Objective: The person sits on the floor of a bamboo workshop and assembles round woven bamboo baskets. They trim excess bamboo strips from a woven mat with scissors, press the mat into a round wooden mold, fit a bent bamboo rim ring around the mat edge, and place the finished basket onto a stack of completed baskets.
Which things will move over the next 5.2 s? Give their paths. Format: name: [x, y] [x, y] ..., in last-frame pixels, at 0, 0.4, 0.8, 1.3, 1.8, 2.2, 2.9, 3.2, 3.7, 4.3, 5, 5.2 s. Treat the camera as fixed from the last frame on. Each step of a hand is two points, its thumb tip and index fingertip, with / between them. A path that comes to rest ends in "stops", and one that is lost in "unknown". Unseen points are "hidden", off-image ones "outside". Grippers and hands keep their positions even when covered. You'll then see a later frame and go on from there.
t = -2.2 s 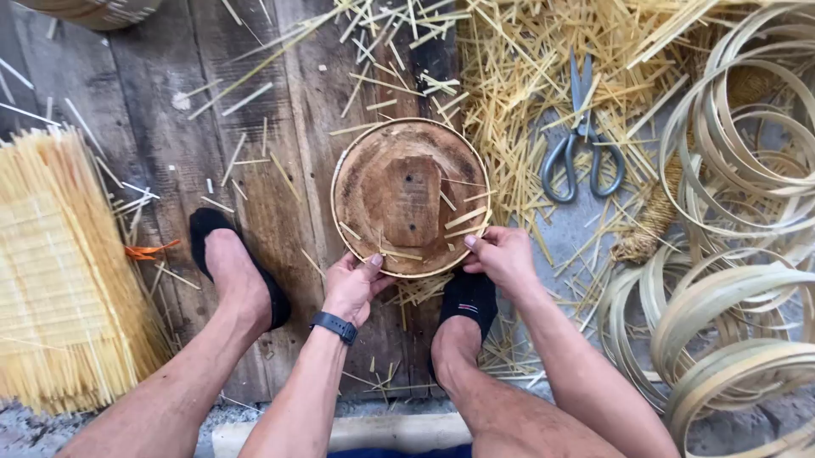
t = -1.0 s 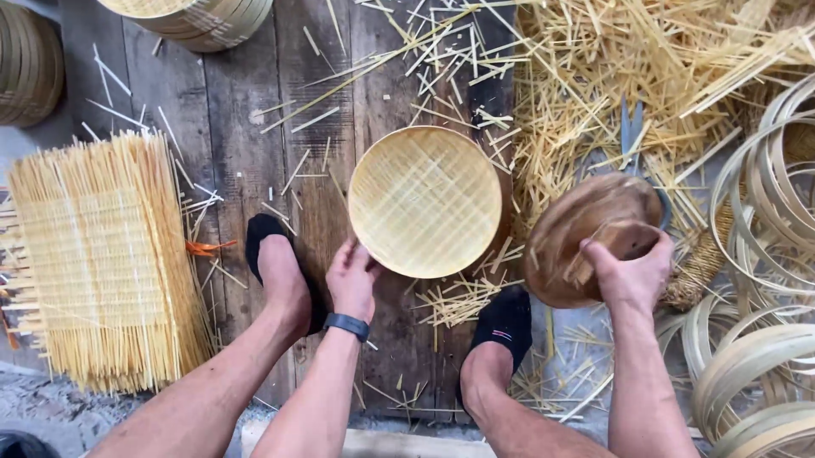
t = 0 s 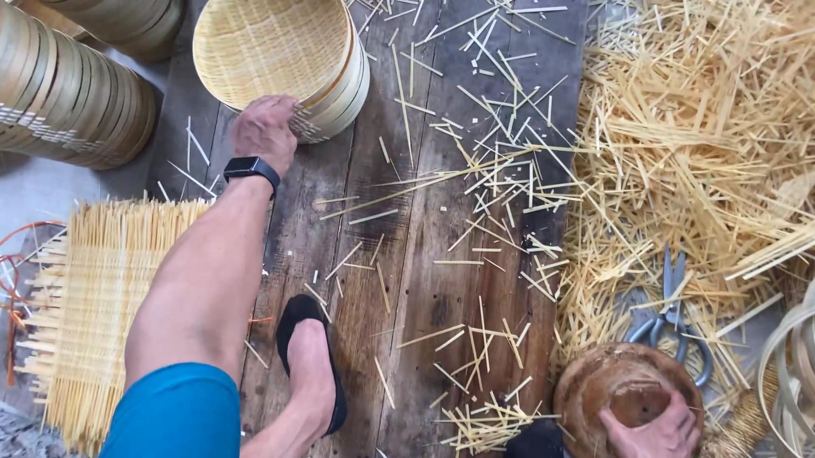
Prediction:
round wooden mold: [628, 405] [626, 408] [548, 354] [465, 306] [470, 306] [470, 306] hidden hidden hidden hidden hidden hidden
round woven bamboo basket: [273, 41] [277, 48] [271, 67] [271, 67] [271, 67] [271, 67] [271, 67] [271, 67] hidden hidden hidden hidden
woven bamboo mat: [108, 312] [108, 312] [108, 312] [108, 312] [107, 272] [165, 292] [468, 313] [469, 306] [475, 296] [470, 294] [488, 308] [488, 308]
left hand: [283, 126]/[295, 101] [291, 123]/[298, 108] [476, 297]/[483, 295] [190, 295]/[160, 286] [101, 295]/[105, 306] [204, 308]/[190, 301] [430, 398]/[463, 387] [443, 362]/[427, 315] [441, 336]/[410, 289] [449, 355]/[468, 300] [458, 378]/[495, 318] [464, 376]/[495, 319]
right hand: [604, 415]/[671, 389] [610, 423]/[674, 396] [637, 369]/[612, 329] [540, 358]/[527, 356] [539, 362]/[530, 358] [532, 362]/[525, 360] [591, 369]/[566, 354] [560, 363]/[559, 348] [512, 362]/[549, 336] [517, 356]/[553, 331] outside outside

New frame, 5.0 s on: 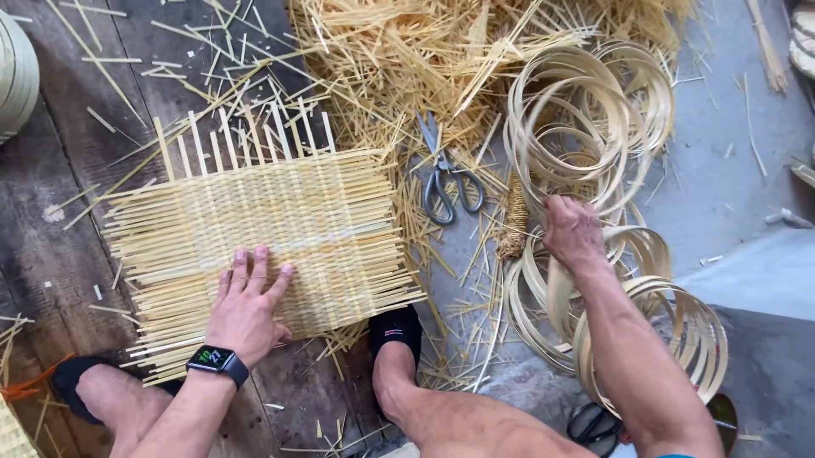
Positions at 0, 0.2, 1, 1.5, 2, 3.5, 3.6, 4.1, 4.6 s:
bamboo rim ring: [570, 146] [623, 143] [690, 69] [333, 189] [301, 230] [282, 251] stops
left hand: [288, 334]/[291, 262] [292, 329]/[293, 263] [301, 292]/[279, 253] [169, 235]/[217, 219] [136, 260]/[169, 287] [202, 271]/[190, 264] [207, 273]/[198, 262] [210, 281]/[201, 276] [215, 276]/[205, 270]
right hand: [551, 211]/[547, 208] [601, 192]/[600, 191] [669, 145]/[660, 149] [471, 231]/[440, 226] [413, 126]/[426, 175] [356, 234]/[350, 206] [356, 228]/[353, 204] [351, 228]/[356, 218] [354, 226]/[361, 216]

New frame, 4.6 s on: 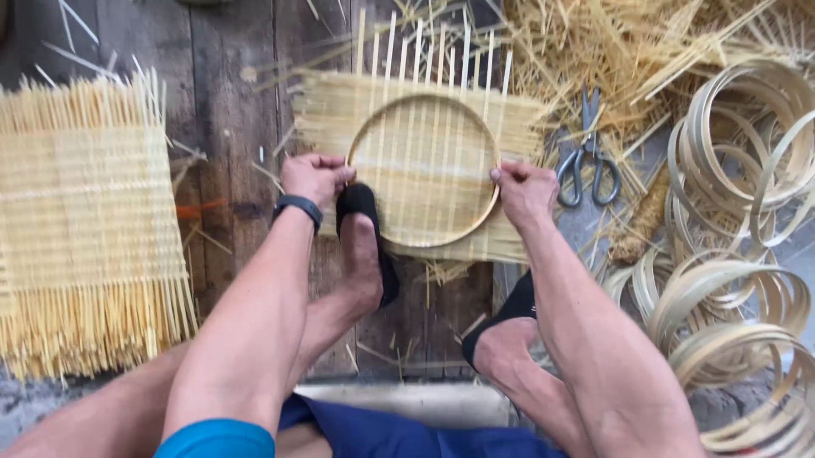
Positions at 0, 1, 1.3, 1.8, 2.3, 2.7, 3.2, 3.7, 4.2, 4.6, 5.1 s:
round wooden mold: hidden hidden hidden hidden hidden hidden hidden [443, 172] [462, 158] [461, 145] [440, 161]
woven bamboo mat: [420, 169] [440, 159] [434, 167] [425, 170] [430, 173] [425, 186] [447, 173] [442, 171] [466, 156] [465, 145] [443, 160]
bamboo rim ring: [422, 169] [446, 162] [437, 176] [423, 176] [427, 178] [423, 190] [441, 174] [443, 172] [462, 158] [461, 145] [440, 161]
large metal scissors: [590, 149] [590, 149] [590, 149] [590, 149] [590, 149] [590, 149] [590, 149] [587, 154] [575, 194] [562, 229] [531, 181]
left hand: [350, 170]/[343, 162] [451, 86]/[448, 89] [433, 97]/[436, 92] [433, 98]/[412, 116] [433, 92]/[412, 112] [394, 114]/[375, 137] [436, 129]/[395, 127] [441, 255]/[447, 226] [465, 205]/[488, 132] [472, 187]/[479, 112] [463, 190]/[458, 127]
right hand: [496, 172]/[505, 165] [397, 248]/[405, 189] [453, 116]/[449, 117] [476, 121]/[480, 134] [484, 114]/[478, 157] [480, 132]/[478, 160] [621, 109]/[611, 128] [566, 198]/[581, 188] [550, 233]/[565, 219] [541, 258]/[556, 254] [532, 196]/[548, 199]

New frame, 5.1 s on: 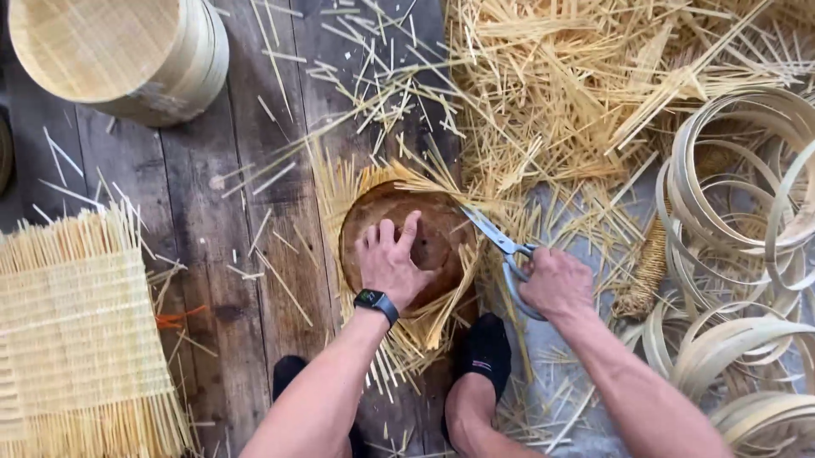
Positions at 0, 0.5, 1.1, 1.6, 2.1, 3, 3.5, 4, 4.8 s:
round wooden mold: [405, 247] [409, 250] [406, 251] [406, 257] [399, 260] [400, 260] [403, 267] stops
woven bamboo mat: [402, 251] [407, 253] [398, 251] [399, 254] [394, 256] [398, 256] [402, 264] stops
bamboo rim ring: [405, 247] [409, 250] [406, 251] [406, 257] [399, 260] [400, 260] [403, 267] stops
large metal scissors: [509, 252] [513, 232] [493, 234] [480, 221] [491, 230] [477, 226] [480, 222] [472, 219] [470, 222]
left hand: [437, 271]/[417, 212] [425, 283]/[429, 222] [442, 282]/[419, 223] [429, 300]/[429, 240] [406, 311]/[434, 235] [403, 296]/[408, 219] [386, 305]/[431, 241] [440, 295]/[426, 245] [438, 285]/[396, 222]
right hand: [520, 261]/[541, 260] [529, 246]/[543, 243] [515, 245]/[531, 229] [503, 243]/[524, 225] [518, 229]/[530, 230] [520, 235]/[528, 228] [517, 225]/[523, 227] [500, 228]/[510, 219] [497, 233]/[515, 213]

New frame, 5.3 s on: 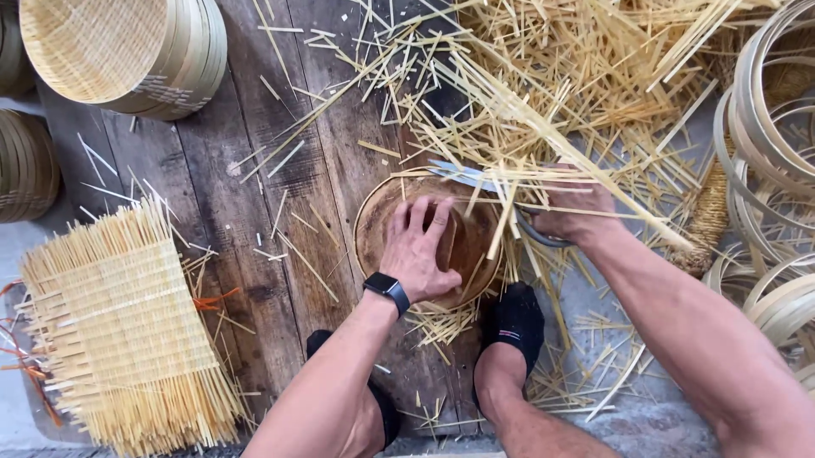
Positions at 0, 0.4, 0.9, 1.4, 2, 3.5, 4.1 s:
round wooden mold: [428, 242] [430, 241] [431, 244] [440, 241] [431, 246] [437, 244] [443, 234]
woven bamboo mat: [428, 242] [430, 241] [431, 244] [440, 241] [431, 246] [437, 244] [443, 234]
large metal scissors: [503, 191] [503, 185] [592, 188] [593, 194] [516, 208] [608, 195] [608, 195]
left hand: [453, 276]/[449, 197] [440, 273]/[469, 210] [405, 193]/[382, 166] [469, 272]/[437, 196] [441, 285]/[449, 201] [370, 234]/[365, 226] [409, 286]/[414, 277]
right hand: [550, 199]/[552, 188] [530, 204]/[549, 173] [586, 237]/[634, 205] [589, 236]/[631, 209] [522, 226]/[554, 200] [508, 253]/[513, 253] [502, 271]/[498, 275]

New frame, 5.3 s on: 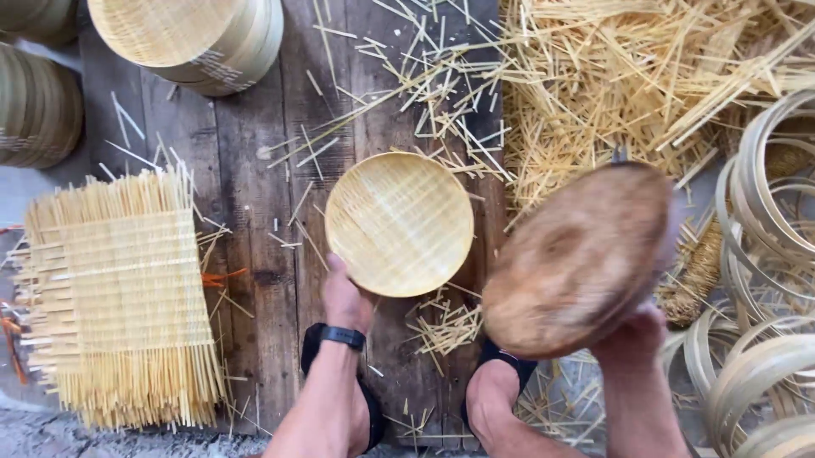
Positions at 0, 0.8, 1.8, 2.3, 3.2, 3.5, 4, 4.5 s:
round wooden mold: [579, 261] [604, 292] [486, 280] [424, 253] hidden hidden hidden hidden
woven bamboo mat: [400, 224] [225, 6] [170, 33] [170, 33] [170, 33] [170, 33] hidden hidden
bamboo rim ring: [400, 224] [224, 5] [169, 36] [169, 36] [169, 36] [169, 36] hidden hidden
woven bamboo mat: [121, 290] [121, 290] [121, 290] [99, 315] [425, 241] [431, 237] stops
left hand: [326, 256]/[349, 248] [231, 110]/[251, 97] [410, 231]/[420, 253] [204, 301]/[132, 282] [411, 303]/[378, 255] [404, 276]/[375, 235] [427, 316]/[459, 256] [501, 257]/[473, 219]
right hand: [633, 307]/[598, 258] [644, 335]/[623, 282] [574, 325]/[525, 292] [532, 275]/[525, 264] [511, 270]/[512, 258] [516, 266]/[517, 256] outside outside

